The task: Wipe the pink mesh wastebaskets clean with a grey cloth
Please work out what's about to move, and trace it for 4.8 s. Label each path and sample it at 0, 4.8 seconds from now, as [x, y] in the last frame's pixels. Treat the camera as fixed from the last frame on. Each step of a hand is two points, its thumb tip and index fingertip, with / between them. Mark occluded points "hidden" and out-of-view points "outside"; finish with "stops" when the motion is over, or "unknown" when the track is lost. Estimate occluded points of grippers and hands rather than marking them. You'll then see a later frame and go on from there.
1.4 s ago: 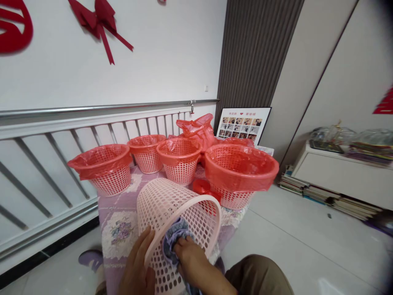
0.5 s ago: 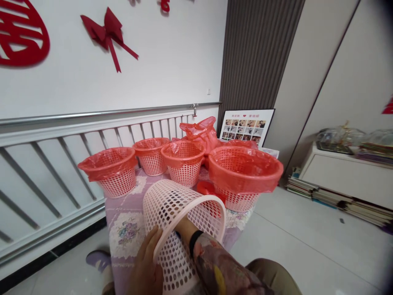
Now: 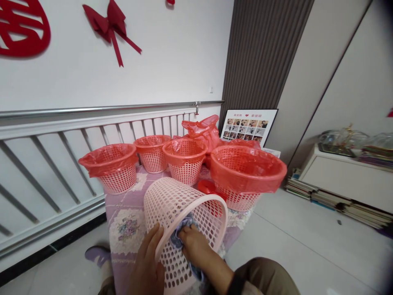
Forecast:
left hand: [149, 260]/[160, 230] [160, 233]/[172, 208]

